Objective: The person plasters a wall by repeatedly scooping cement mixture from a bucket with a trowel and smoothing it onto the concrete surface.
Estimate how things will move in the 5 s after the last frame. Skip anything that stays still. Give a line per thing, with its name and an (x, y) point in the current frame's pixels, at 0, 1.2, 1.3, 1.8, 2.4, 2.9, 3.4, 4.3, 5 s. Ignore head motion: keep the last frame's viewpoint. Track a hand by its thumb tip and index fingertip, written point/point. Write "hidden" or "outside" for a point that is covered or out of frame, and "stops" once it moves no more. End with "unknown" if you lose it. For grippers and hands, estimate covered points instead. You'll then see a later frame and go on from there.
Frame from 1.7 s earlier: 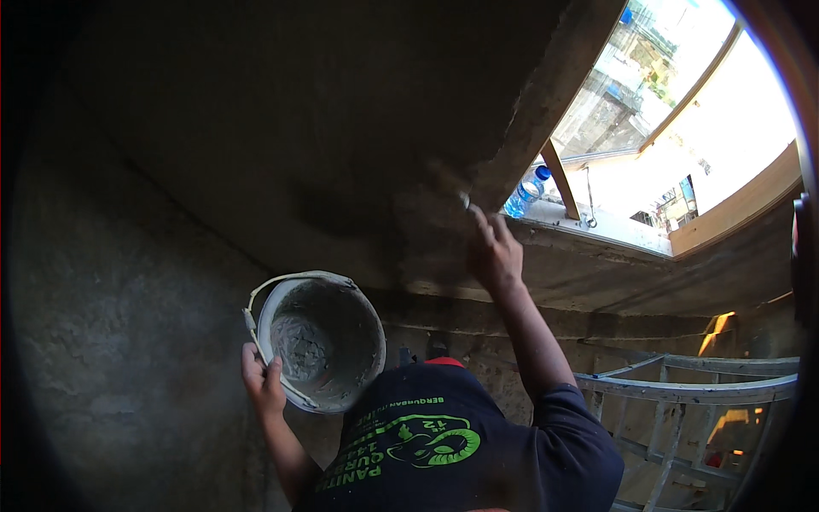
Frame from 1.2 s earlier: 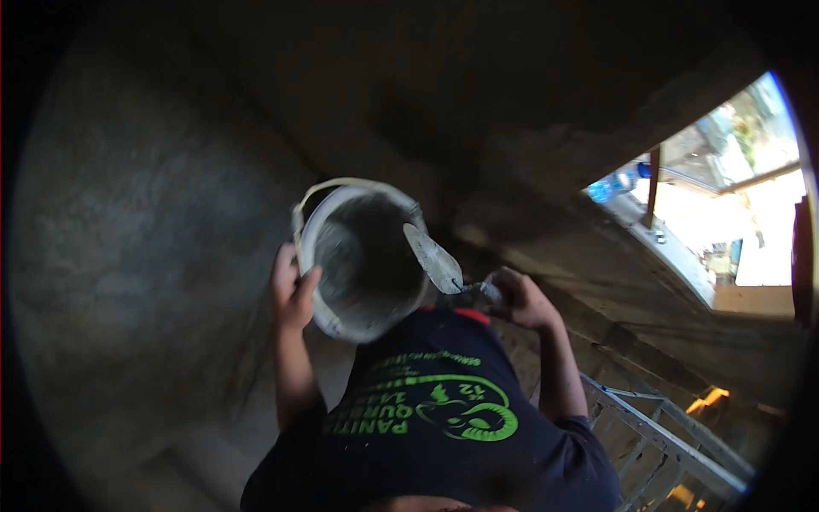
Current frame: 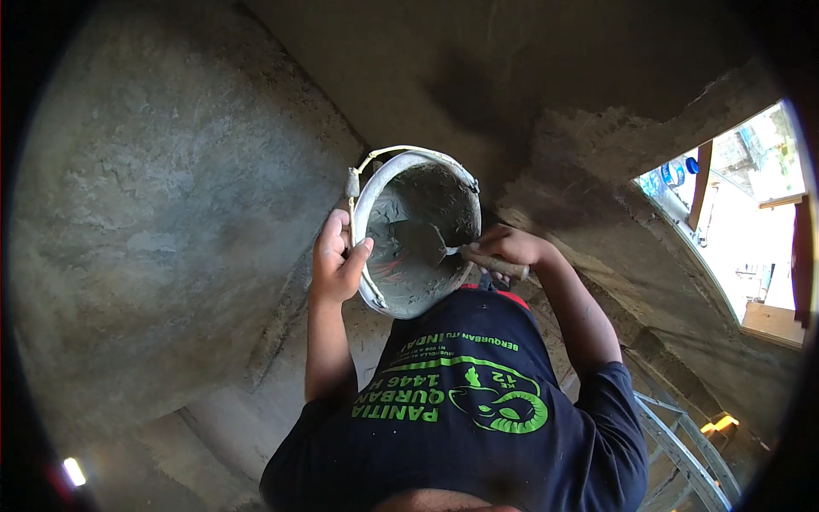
pointed metal trowel: (433, 247) (641, 138) (624, 162) (577, 136) (628, 82) (578, 180) (604, 162) (479, 240) (564, 280)
left hand: (368, 242)/(359, 228) (363, 232)/(356, 218) (362, 235)/(355, 219) (361, 234)/(354, 221) (360, 235)/(354, 221) (360, 236)/(352, 221) (360, 233)/(352, 218) (362, 238)/(352, 226) (351, 245)/(343, 233)
right hand: (475, 252)/(473, 260) (626, 203)/(646, 171) (620, 225)/(635, 196) (585, 192)/(590, 154) (627, 155)/(641, 120) (595, 228)/(596, 199) (594, 209)/(606, 186) (506, 267)/(509, 249) (568, 313)/(571, 302)

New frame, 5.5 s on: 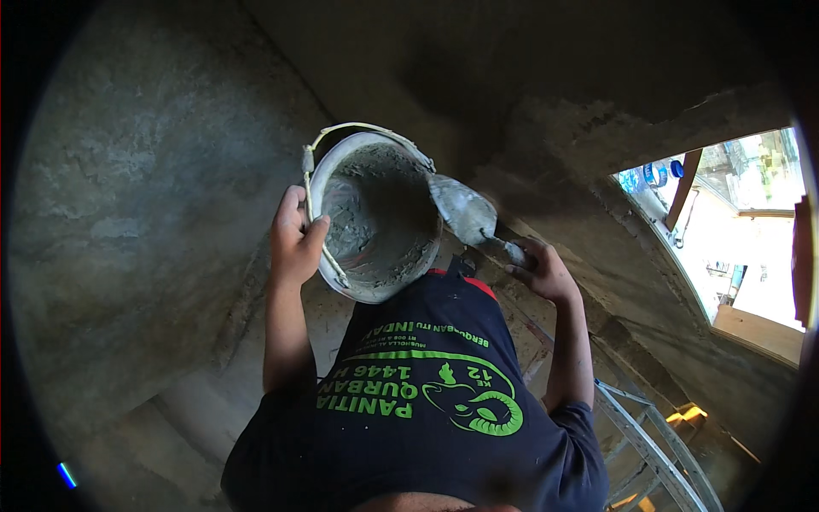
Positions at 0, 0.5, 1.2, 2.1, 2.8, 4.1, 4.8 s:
white plastic bucket of cement: (375, 218) (381, 214) (384, 216) (386, 210) (391, 208) (381, 207) (378, 212)
pointed metal trowel: (472, 219) (415, 228) (383, 244) (591, 182) (639, 84) (629, 99) (578, 110)
left hand: (325, 216)/(316, 200) (331, 216)/(324, 197) (339, 218)/(333, 198) (334, 202)/(328, 187) (341, 199)/(336, 181) (332, 203)/(325, 186) (329, 211)/(322, 194)
right hand: (510, 266)/(514, 245) (470, 239)/(465, 217) (426, 239)/(431, 235) (586, 276)/(572, 239) (627, 187)/(656, 157) (616, 178)/(628, 152) (581, 189)/(591, 155)

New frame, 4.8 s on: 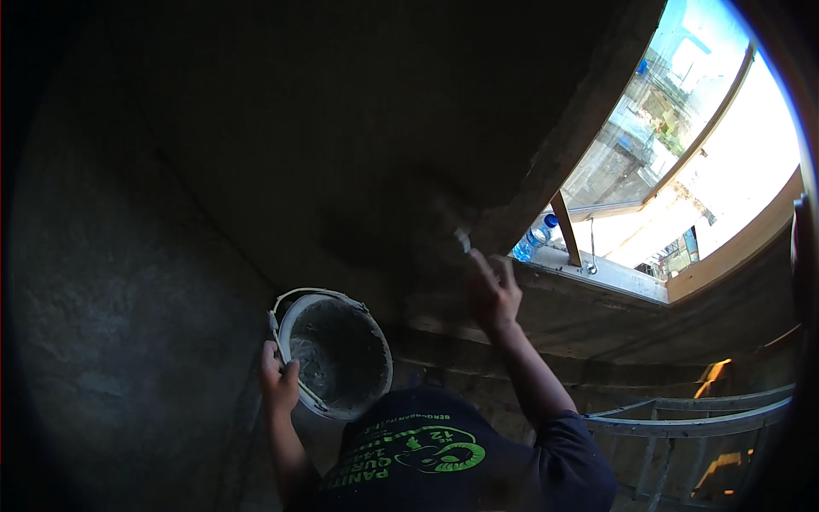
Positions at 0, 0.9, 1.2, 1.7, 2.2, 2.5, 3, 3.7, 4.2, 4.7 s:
pointed metal trowel: (453, 223) (436, 286) (443, 301) (400, 314) (366, 362) (349, 354) (358, 375) (464, 288) (491, 195) (502, 208)
right hand: (480, 279)/(474, 252) (466, 327)/(463, 306) (477, 340)/(450, 333) (439, 354)/(435, 331) (414, 374)/(406, 355) (393, 362)/(385, 354) (392, 361)/(389, 362) (512, 331)/(479, 331) (517, 266)/(524, 237) (517, 273)/(520, 245)

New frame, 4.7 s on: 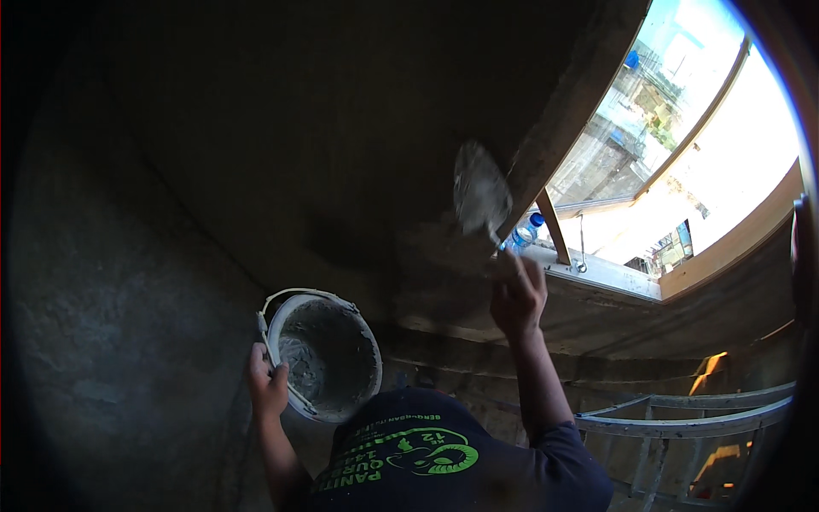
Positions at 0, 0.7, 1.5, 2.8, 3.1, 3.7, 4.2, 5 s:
pointed metal trowel: (486, 209) (476, 231) (462, 221) (442, 204) (439, 270) (433, 257) (391, 352) (346, 345)
right hand: (503, 275)/(505, 247) (499, 281)/(494, 259) (488, 274)/(479, 252) (476, 241)/(459, 212) (471, 295)/(457, 272) (457, 289)/(450, 269) (433, 376)/(426, 357) (372, 357)/(376, 370)

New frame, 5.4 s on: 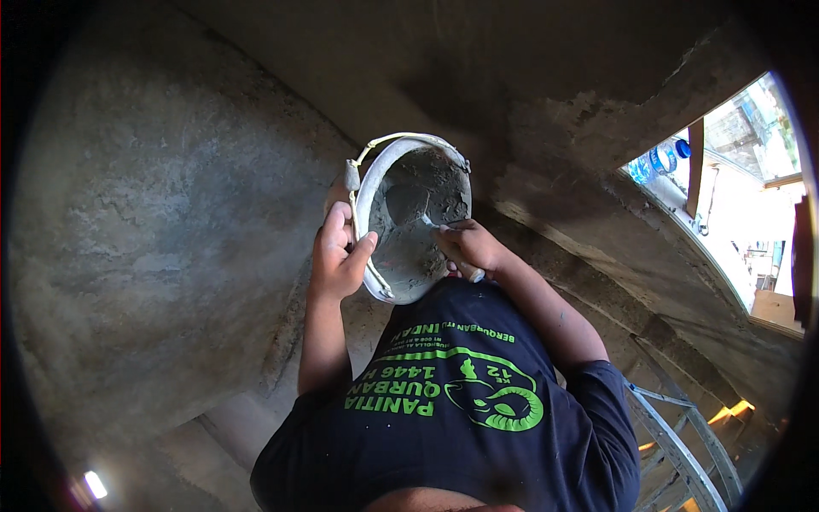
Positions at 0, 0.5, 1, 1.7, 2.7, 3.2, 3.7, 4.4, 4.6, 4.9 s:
pointed metal trowel: (417, 211) (410, 210) (398, 240) (416, 250) (425, 245) (581, 191) (645, 130) (594, 136) (565, 165) (664, 72)
left hand: (373, 235)/(362, 224) (355, 233)/(343, 226) (338, 225)/(328, 208) (343, 231)/(333, 216) (348, 242)/(335, 228) (353, 231)/(344, 216) stops
right hand: (440, 228)/(438, 244) (445, 232)/(445, 241) (440, 265)/(441, 259) (463, 246)/(461, 237) (471, 233)/(470, 247) (595, 264)/(598, 236) (634, 200)/(653, 172) (608, 203)/(609, 166) (587, 232)/(587, 203) (662, 164)/(682, 123)

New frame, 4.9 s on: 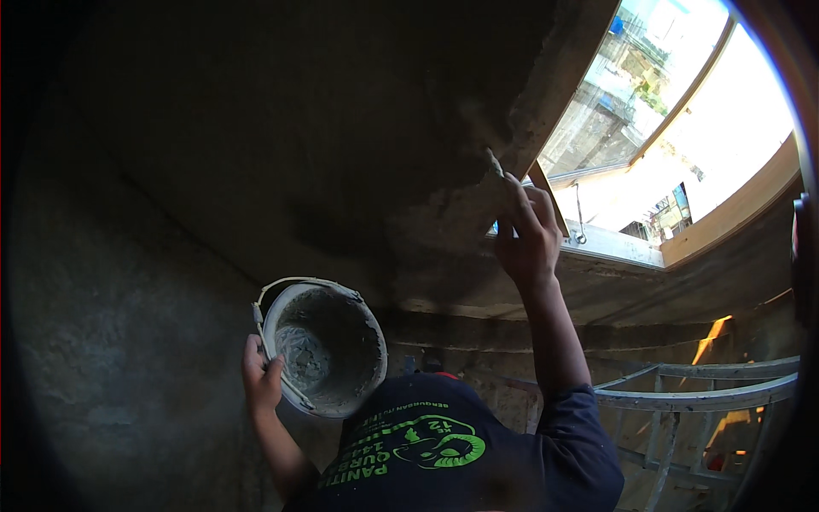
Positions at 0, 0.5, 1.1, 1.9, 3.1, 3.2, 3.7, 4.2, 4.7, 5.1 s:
white plastic bucket of cement: (324, 348) (322, 352) (325, 348) (325, 351) (322, 351) (325, 349) (321, 352) (328, 354) (334, 347) (342, 353)
pointed metal trowel: (485, 143) (440, 239) (416, 232) (481, 221) (488, 170) (479, 161) (435, 269) (403, 245) (382, 349) (342, 354)
right hand: (507, 215)/(507, 177) (479, 284)/(462, 258) (446, 264)/(428, 242) (492, 273)/(493, 248) (499, 254)/(498, 222) (501, 227)/(496, 191) (465, 317)/(462, 290) (428, 287)/(418, 260) (436, 359)/(421, 359) (376, 362)/(379, 371)

